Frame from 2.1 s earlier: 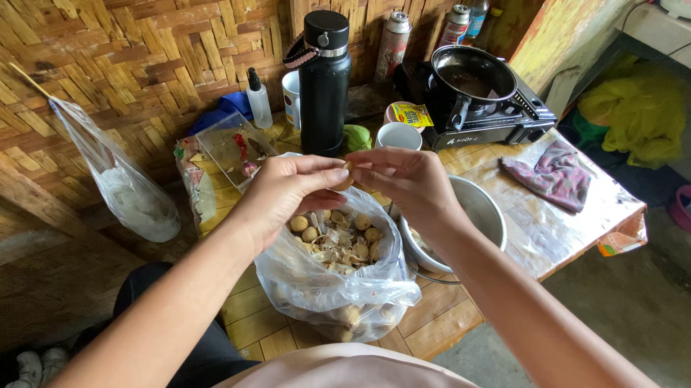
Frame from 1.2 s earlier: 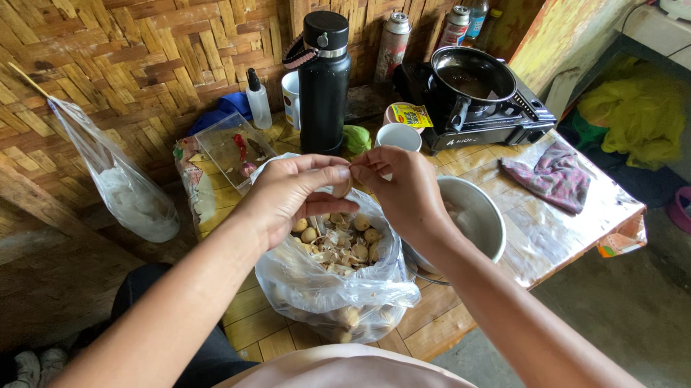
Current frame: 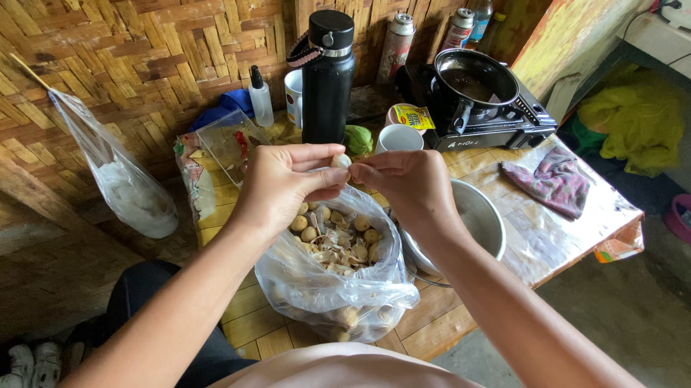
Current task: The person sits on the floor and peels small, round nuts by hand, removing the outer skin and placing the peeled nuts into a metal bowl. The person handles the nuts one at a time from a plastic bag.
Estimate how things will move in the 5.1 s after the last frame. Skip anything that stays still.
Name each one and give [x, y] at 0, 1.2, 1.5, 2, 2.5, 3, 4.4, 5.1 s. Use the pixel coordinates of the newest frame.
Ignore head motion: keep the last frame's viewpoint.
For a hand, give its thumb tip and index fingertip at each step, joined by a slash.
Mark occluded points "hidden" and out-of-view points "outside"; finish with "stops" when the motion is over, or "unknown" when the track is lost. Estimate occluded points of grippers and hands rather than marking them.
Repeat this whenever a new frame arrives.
small round tan nut: [341, 164] [347, 191] [350, 193] [353, 183] [348, 181] [335, 181] [337, 168] [343, 172]
left hand: [341, 169]/[341, 147] [345, 178]/[348, 187] [343, 180]/[348, 189] [340, 172]/[349, 174] [331, 170]/[346, 172] [328, 169]/[335, 172] [324, 160]/[334, 165] [332, 159]/[340, 170]
right hand: [358, 172]/[357, 164] [362, 192]/[364, 186] [357, 193]/[363, 187] [377, 173]/[368, 182] [379, 174]/[372, 183] [378, 169]/[369, 178] [360, 172]/[357, 160] [362, 174]/[363, 167]

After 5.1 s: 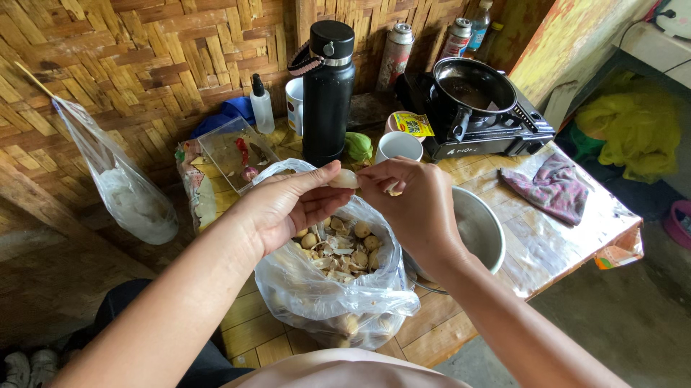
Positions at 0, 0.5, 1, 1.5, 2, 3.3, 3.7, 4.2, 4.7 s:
small round tan nut: [343, 179] [347, 179] [339, 187] [332, 177] [335, 185] [372, 178] [434, 186] [455, 214] [412, 185]
left hand: [333, 167]/[341, 178] [331, 156]/[343, 181] [339, 193]/[354, 178] [329, 179]/[336, 174] [329, 195]/[331, 167] [356, 176]/[357, 174] [379, 207]/[381, 204] [423, 212]/[421, 210] [414, 189]/[417, 186]
right hand: [363, 181]/[363, 174] [371, 177]/[369, 181] [385, 170]/[376, 178] [375, 193]/[374, 187] [370, 177]/[352, 187] [383, 180]/[378, 173] [440, 190]/[438, 182] [464, 215]/[463, 210] [430, 194]/[420, 194]

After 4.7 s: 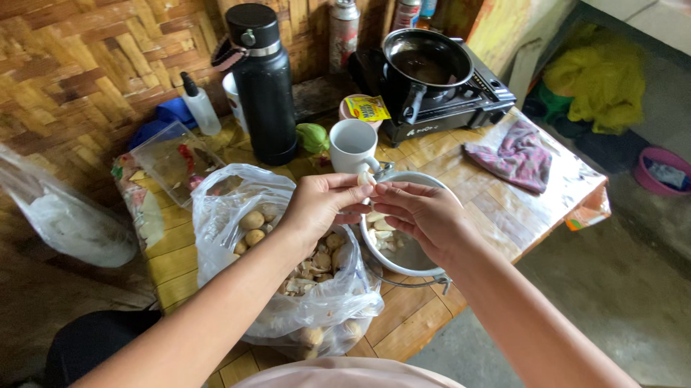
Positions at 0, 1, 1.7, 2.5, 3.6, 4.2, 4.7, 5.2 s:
small round tan nut: [366, 181] [331, 176] [317, 178] [314, 188] [276, 189] [339, 203] [377, 206] hidden
left hand: [367, 187]/[372, 182] [330, 184]/[338, 176] [315, 187]/[326, 179] [321, 196]/[328, 178] [266, 174]/[276, 189] [336, 192]/[335, 206] [377, 204]/[364, 201] [316, 205]/[316, 199]
right hand: [386, 188]/[377, 189] [349, 176]/[344, 174] [333, 183]/[333, 177] [325, 194]/[325, 183] [310, 221]/[303, 211] [395, 199]/[378, 200] [416, 212]/[403, 214] [382, 219]/[386, 226]

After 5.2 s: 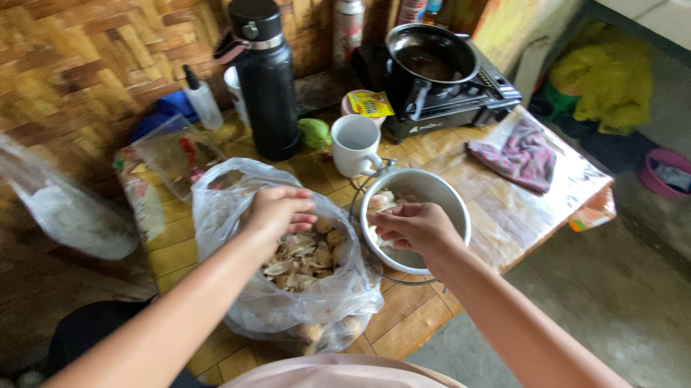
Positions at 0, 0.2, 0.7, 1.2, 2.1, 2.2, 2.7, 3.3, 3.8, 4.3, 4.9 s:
small round tan nut: hidden hidden hidden hidden hidden hidden [250, 232] [263, 220] [253, 220] stops
left hand: [309, 202]/[310, 197] [262, 224]/[266, 221] [227, 253]/[231, 239] [242, 244]/[258, 226] [252, 235]/[250, 205] [253, 236]/[258, 213] [264, 244]/[263, 233] [257, 229]/[262, 209] [264, 230]/[257, 218] [260, 235]/[259, 215] [259, 232]/[260, 213]
right hand: [375, 218]/[379, 224] [335, 238]/[318, 214] [293, 234]/[283, 231] [295, 216]/[267, 212] [270, 218]/[261, 203] [266, 213]/[265, 199] [260, 220]/[270, 239] [267, 211]/[271, 232] [263, 220]/[268, 213] [266, 225]/[266, 216] [262, 223]/[264, 220]

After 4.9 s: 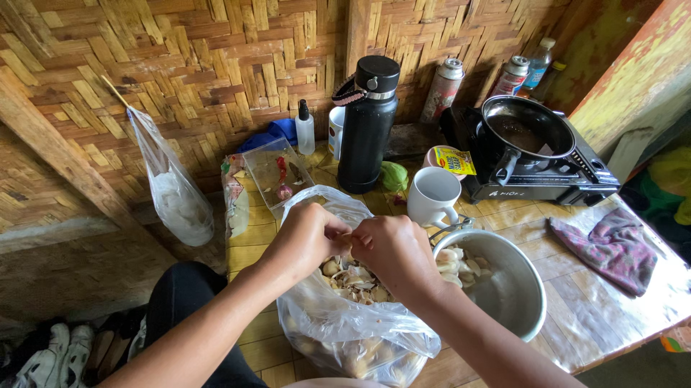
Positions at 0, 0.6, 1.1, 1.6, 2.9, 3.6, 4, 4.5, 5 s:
small round tan nut: [345, 241] [344, 241] [347, 233] [353, 211] [352, 198] [354, 200] [356, 195] stops
left hand: [346, 250]/[350, 233] [345, 248]/[352, 229] [349, 244]/[356, 226] [349, 214]/[354, 201] [355, 208]/[345, 195] [372, 210]/[349, 197] [358, 201]/[351, 195] [346, 185]/[357, 182] [349, 193]/[351, 178]
right hand: [355, 243]/[355, 240] [355, 241]/[353, 233] [362, 235]/[363, 227] [370, 207]/[365, 214] [372, 204]/[370, 202] [376, 205]/[376, 200] [380, 201]/[381, 188] [387, 201]/[388, 192] [385, 201]/[378, 198]

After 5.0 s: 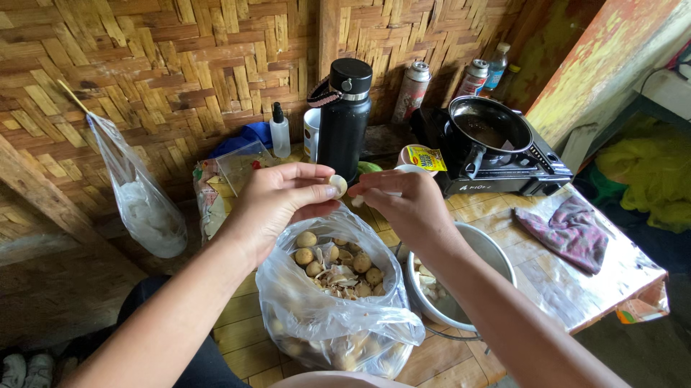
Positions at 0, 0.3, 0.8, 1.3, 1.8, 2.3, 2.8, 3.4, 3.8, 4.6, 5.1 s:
small round tan nut: [337, 185] [334, 183] [337, 184] [342, 185] [345, 182] [347, 179] [343, 183] [346, 177] [346, 174] [335, 178] [339, 185]
left hand: [330, 189]/[331, 175] [332, 188]/[331, 173] [344, 191]/[336, 177] [348, 191]/[343, 178] [348, 186]/[344, 177] [335, 177]/[341, 167] [334, 171]/[342, 171] [331, 168]/[340, 173] [331, 168]/[346, 170] [324, 175]/[329, 165] [330, 186]/[335, 172]
right hand: [365, 196]/[357, 193] [359, 191]/[355, 183] [357, 188]/[359, 177] [363, 188]/[364, 181] [367, 182]/[368, 184] [373, 171]/[367, 177] [369, 177]/[363, 182] [374, 169]/[366, 178] [375, 168]/[365, 175] [359, 184]/[356, 179] [359, 193]/[360, 184]

